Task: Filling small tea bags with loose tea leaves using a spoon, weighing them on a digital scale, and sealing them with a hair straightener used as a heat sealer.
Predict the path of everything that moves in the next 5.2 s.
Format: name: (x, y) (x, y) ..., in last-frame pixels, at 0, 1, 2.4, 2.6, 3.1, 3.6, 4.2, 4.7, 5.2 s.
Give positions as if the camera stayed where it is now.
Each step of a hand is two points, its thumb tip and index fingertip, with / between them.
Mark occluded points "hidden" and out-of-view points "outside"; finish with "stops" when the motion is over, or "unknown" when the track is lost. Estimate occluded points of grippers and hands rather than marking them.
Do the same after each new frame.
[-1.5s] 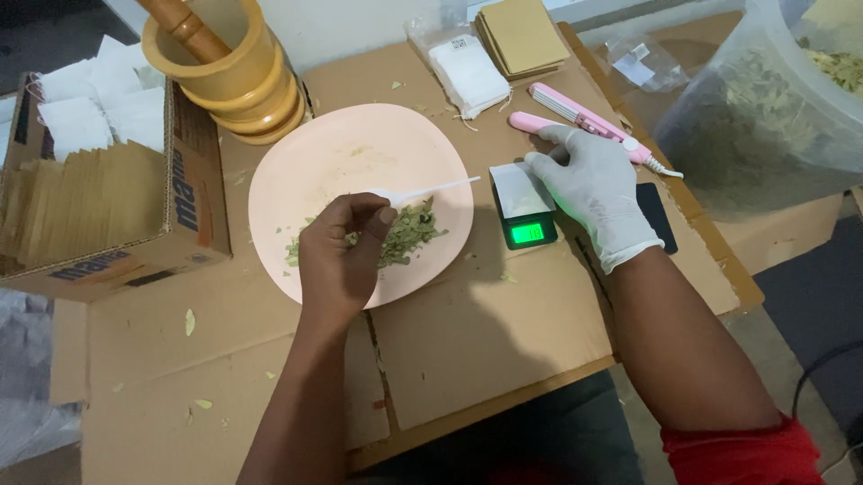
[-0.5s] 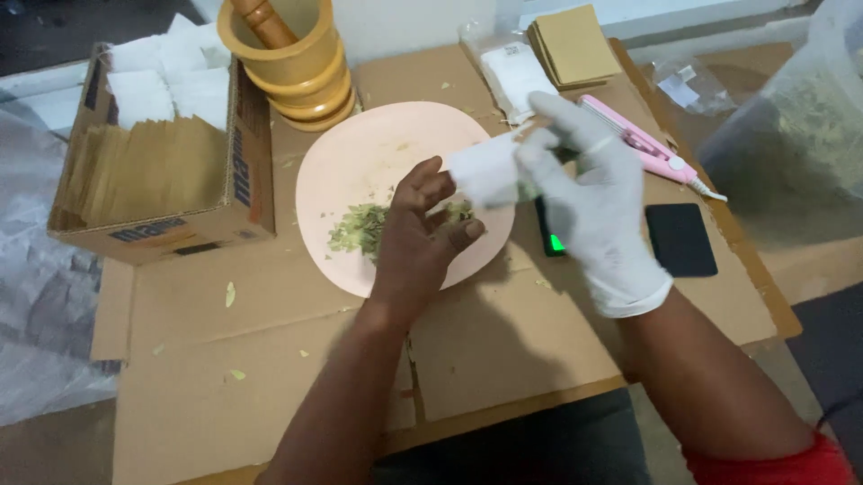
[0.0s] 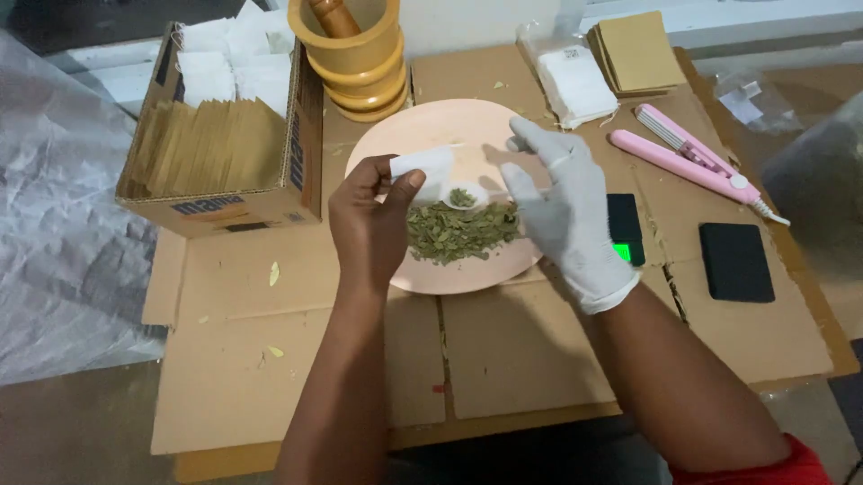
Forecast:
white paper tea bag: (423, 172) (430, 212) (466, 224) (468, 222) (466, 217) (465, 217) (458, 219) stops
white plastic spoon: (487, 198) (508, 175) (511, 179) (515, 175) (516, 171) (516, 170) (509, 180) stops
left hand: (417, 174)/(407, 167) (413, 194)/(421, 189) (447, 200)/(426, 224) (449, 198)/(424, 223) (445, 194)/(419, 221) (442, 191)/(424, 222) (428, 192)/(449, 196) stops
right hand: (506, 169)/(512, 127) (536, 175)/(533, 173) (531, 142)/(509, 167) (558, 142)/(522, 169) (564, 152)/(526, 160) (541, 163)/(525, 153) (531, 177)/(520, 177) (533, 182)/(521, 178) (529, 184)/(513, 177)

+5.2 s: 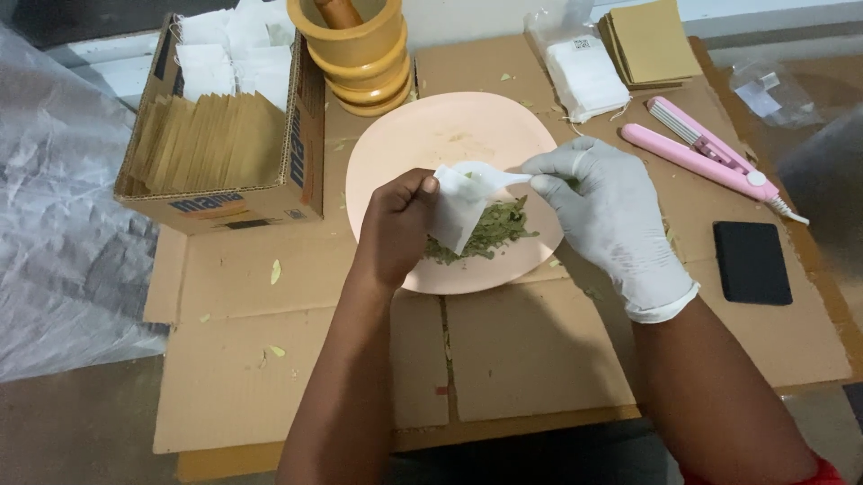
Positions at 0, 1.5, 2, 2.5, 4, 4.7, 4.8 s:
white paper tea bag: (457, 210) (445, 202) (448, 200) (454, 200) (453, 188) (475, 204) (472, 197)
left hand: (426, 183)/(451, 188) (434, 175)/(427, 162) (441, 177)/(434, 161) (434, 180)/(430, 166) (426, 165)/(426, 162) (453, 177)/(457, 177) (443, 175)/(452, 173)
right hand: (534, 179)/(517, 172) (527, 185)/(515, 176) (533, 183)/(520, 175) (533, 187)/(516, 180) (528, 201)/(523, 197) (487, 176)/(480, 175) (500, 175)/(494, 173)

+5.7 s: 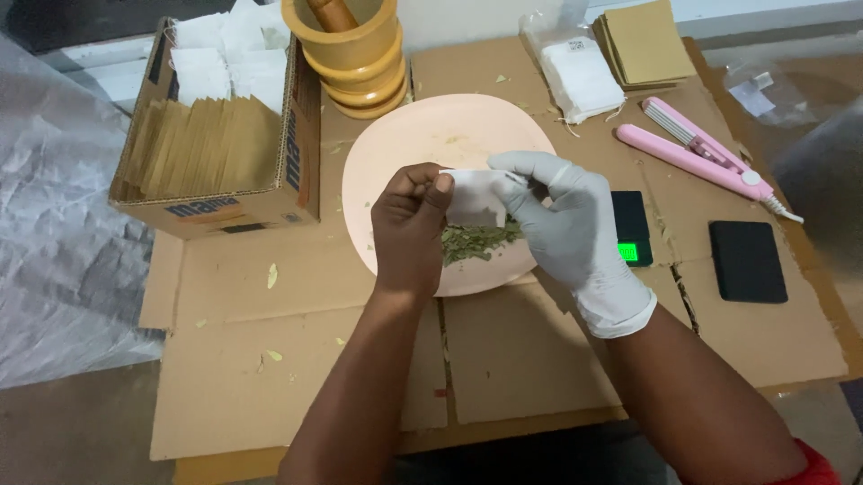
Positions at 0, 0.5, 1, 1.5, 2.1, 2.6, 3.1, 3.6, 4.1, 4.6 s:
white paper tea bag: (476, 197) (483, 193) (486, 193) (489, 192) (610, 164) (636, 197) (623, 202) stops
left hand: (442, 177)/(448, 175) (462, 182)/(461, 174) (464, 187)/(464, 182) (468, 190)/(465, 185) (457, 186)/(453, 174) (457, 190)/(459, 180) stops
right hand: (495, 171)/(491, 163) (504, 172)/(499, 161) (506, 180)/(499, 162) (506, 183)/(505, 156) (621, 147)/(628, 109) (644, 183)/(646, 151) (630, 194)/(637, 162) (669, 169)/(668, 153) (700, 148)/(706, 128) (700, 147)/(706, 127)

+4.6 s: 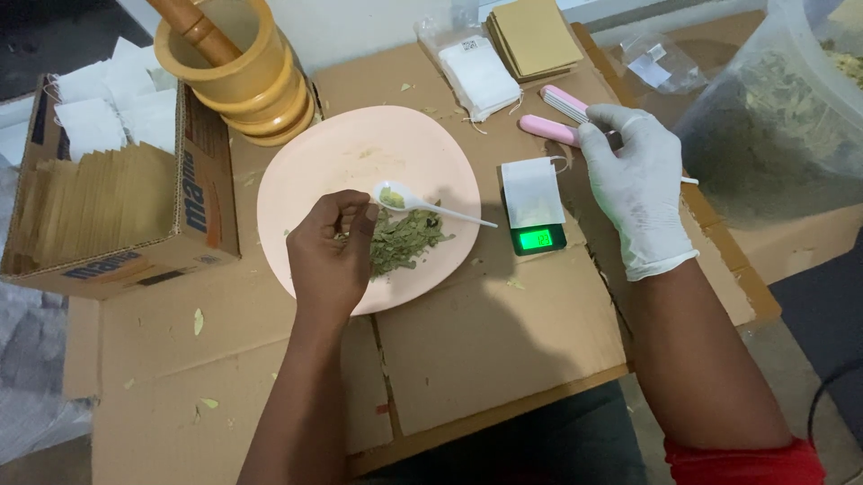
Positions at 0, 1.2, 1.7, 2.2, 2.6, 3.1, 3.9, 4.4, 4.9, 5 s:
white paper tea bag: (533, 193) (533, 193) (533, 193) (533, 193) (533, 193) (528, 179) (356, 194) (345, 196) (355, 202) (356, 202)
white plastic spoon: (430, 207) (430, 207) (430, 207) (430, 207) (430, 207) (430, 207) (430, 207) (430, 207) (430, 183) (432, 168)
left hand: (366, 208)/(366, 198) (370, 211)/(370, 199) (369, 208)/(371, 197) (361, 206)/(358, 197) (357, 204)/(357, 197) (365, 205)/(367, 204) (335, 198)/(331, 191) (316, 193)/(326, 189) (323, 195)/(336, 196) (327, 197)/(337, 197)
right hand: (590, 129)/(592, 108) (592, 127)/(595, 107) (590, 129)/(592, 110) (547, 151)/(540, 131) (543, 156)/(533, 159) (556, 150)/(536, 164) (404, 162)/(398, 146) (431, 216)/(434, 192) (446, 187)/(440, 184) (452, 172)/(448, 171)

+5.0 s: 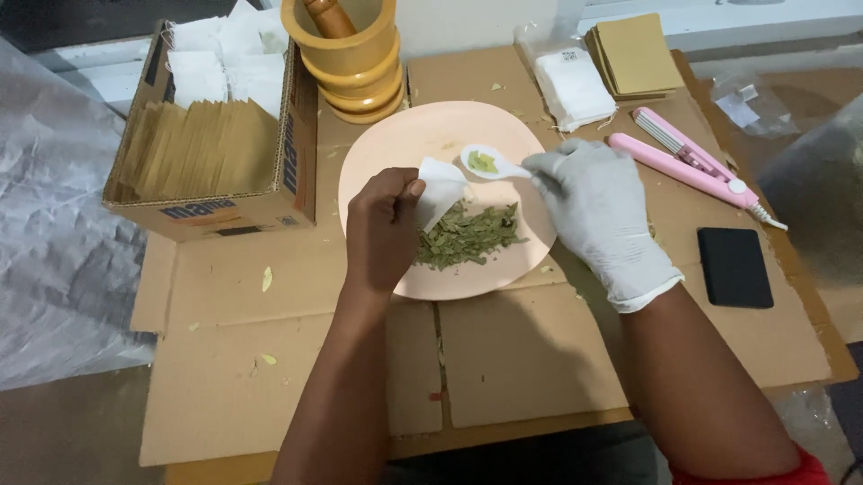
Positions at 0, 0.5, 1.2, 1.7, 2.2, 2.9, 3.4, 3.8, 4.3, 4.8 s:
white paper tea bag: (438, 191) (452, 202) (458, 205) (458, 206) (458, 208) (442, 186) (426, 168) (479, 184) (479, 189) (482, 196)
white plastic spoon: (516, 171) (519, 168) (523, 161) (524, 162) (524, 165) (528, 166) (502, 203) stops
left hand: (415, 181)/(421, 184) (431, 186)/(438, 190) (436, 189)/(443, 197) (437, 189)/(444, 198) (439, 190)/(444, 199) (412, 182)/(423, 176) (402, 173)/(413, 155) (454, 185)/(461, 164) (456, 193)/(466, 171) (448, 196)/(467, 164)
right hand: (537, 178)/(533, 176) (546, 163)/(532, 169) (549, 146)/(531, 146) (554, 148)/(535, 150) (547, 152)/(531, 156) (549, 169)/(538, 163) (504, 196)/(498, 179) (491, 181)/(489, 167) (496, 179)/(493, 172) (483, 191)/(473, 189)

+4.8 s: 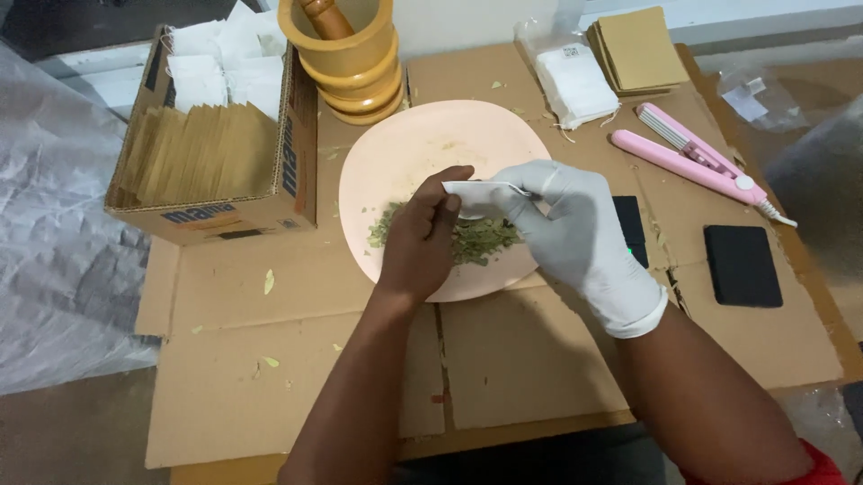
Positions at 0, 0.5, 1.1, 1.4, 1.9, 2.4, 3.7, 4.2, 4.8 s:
white paper tea bag: (477, 195) (475, 194) (478, 197) (484, 202) (484, 202) (550, 180) (624, 202) (620, 205) (613, 209)
left hand: (444, 196)/(462, 163) (458, 208)/(465, 175) (456, 204)/(461, 191) (467, 203)/(472, 198) (459, 204)/(466, 206) (466, 196)/(476, 192) (460, 204)/(467, 197) stops
right hand: (477, 191)/(467, 188) (490, 191)/(481, 195) (497, 192)/(493, 178) (482, 193)/(478, 173) (497, 189)/(492, 172) (555, 155)/(558, 129) (626, 187)/(631, 164) (630, 194)/(642, 163) (620, 194)/(639, 164)

